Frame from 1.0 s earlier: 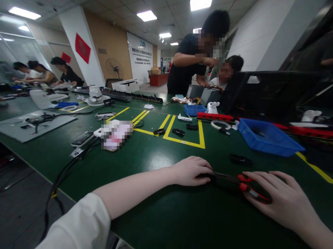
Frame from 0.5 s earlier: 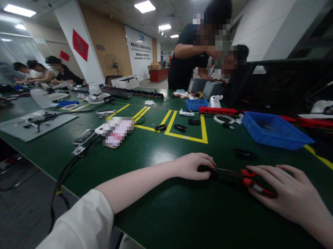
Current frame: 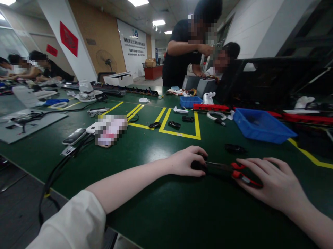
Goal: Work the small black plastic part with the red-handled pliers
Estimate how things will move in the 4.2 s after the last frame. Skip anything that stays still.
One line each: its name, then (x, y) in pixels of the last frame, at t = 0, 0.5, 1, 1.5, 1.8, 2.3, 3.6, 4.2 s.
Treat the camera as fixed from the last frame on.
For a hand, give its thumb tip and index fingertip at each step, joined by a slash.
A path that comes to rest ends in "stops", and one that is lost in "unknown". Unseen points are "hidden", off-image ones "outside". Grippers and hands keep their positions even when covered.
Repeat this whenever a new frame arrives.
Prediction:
red-handled needle-nose pliers: (235, 171) (234, 172) (234, 174) (233, 172) (232, 174) (231, 171) (229, 174) (228, 174)
left hand: (204, 175)/(205, 169) (204, 176)/(206, 171) (207, 178)/(204, 170) (208, 179)/(203, 170) (207, 179)/(204, 170) (207, 178)/(203, 166) (207, 183)/(211, 165) (209, 184)/(208, 154)
right hand: (240, 174)/(236, 160) (238, 177)/(235, 164) (237, 180)/(237, 166) (237, 178)/(237, 164) (237, 178)/(236, 164) (238, 175)/(234, 161) (239, 179)/(229, 168) (238, 179)/(228, 169)

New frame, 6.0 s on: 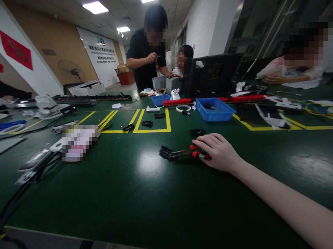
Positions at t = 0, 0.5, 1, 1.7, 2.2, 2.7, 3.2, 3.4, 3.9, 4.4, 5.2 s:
right hand: (201, 152)/(193, 142) (201, 148)/(197, 137) (200, 149)/(196, 139) (199, 151)/(194, 141) (200, 153)/(194, 145) (197, 156)/(193, 144) (197, 157)/(192, 145) (197, 158)/(192, 144) (196, 158)/(192, 147) stops

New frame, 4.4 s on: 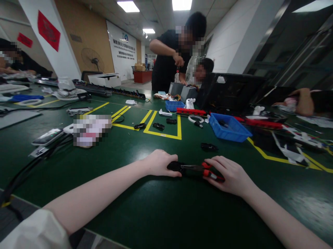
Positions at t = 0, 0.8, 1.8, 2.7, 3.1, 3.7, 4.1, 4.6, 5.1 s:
small black plastic part: (175, 167) (175, 166) (175, 166) (182, 168) (183, 167) (180, 165) (180, 169) (176, 166) (176, 165)
left hand: (181, 176)/(173, 165) (181, 176)/(175, 164) (181, 176)/(177, 164) (182, 173)/(187, 162) (180, 167)/(187, 164) (177, 161)/(181, 161) (181, 174)/(183, 169) (181, 177)/(180, 169) (181, 177)/(180, 169)
right hand: (207, 174)/(204, 162) (207, 174)/(205, 161) (207, 174)/(204, 161) (207, 174)/(204, 162) (206, 172)/(204, 159) (208, 170)/(207, 155) (209, 169)/(205, 157) (208, 171)/(206, 158) (207, 172)/(205, 160)

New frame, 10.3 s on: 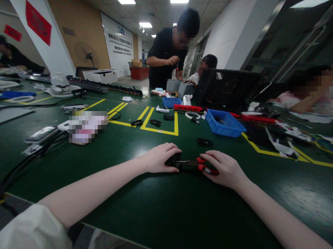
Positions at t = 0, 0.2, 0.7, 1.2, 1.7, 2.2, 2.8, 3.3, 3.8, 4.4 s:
left hand: (178, 172)/(183, 152) (178, 171)/(184, 154) (177, 171)/(183, 156) (178, 173)/(179, 160) (179, 171)/(178, 162) (179, 170)/(179, 162) (178, 168)/(181, 161) (177, 165)/(182, 157) (177, 167)/(181, 157) (178, 168)/(179, 160)

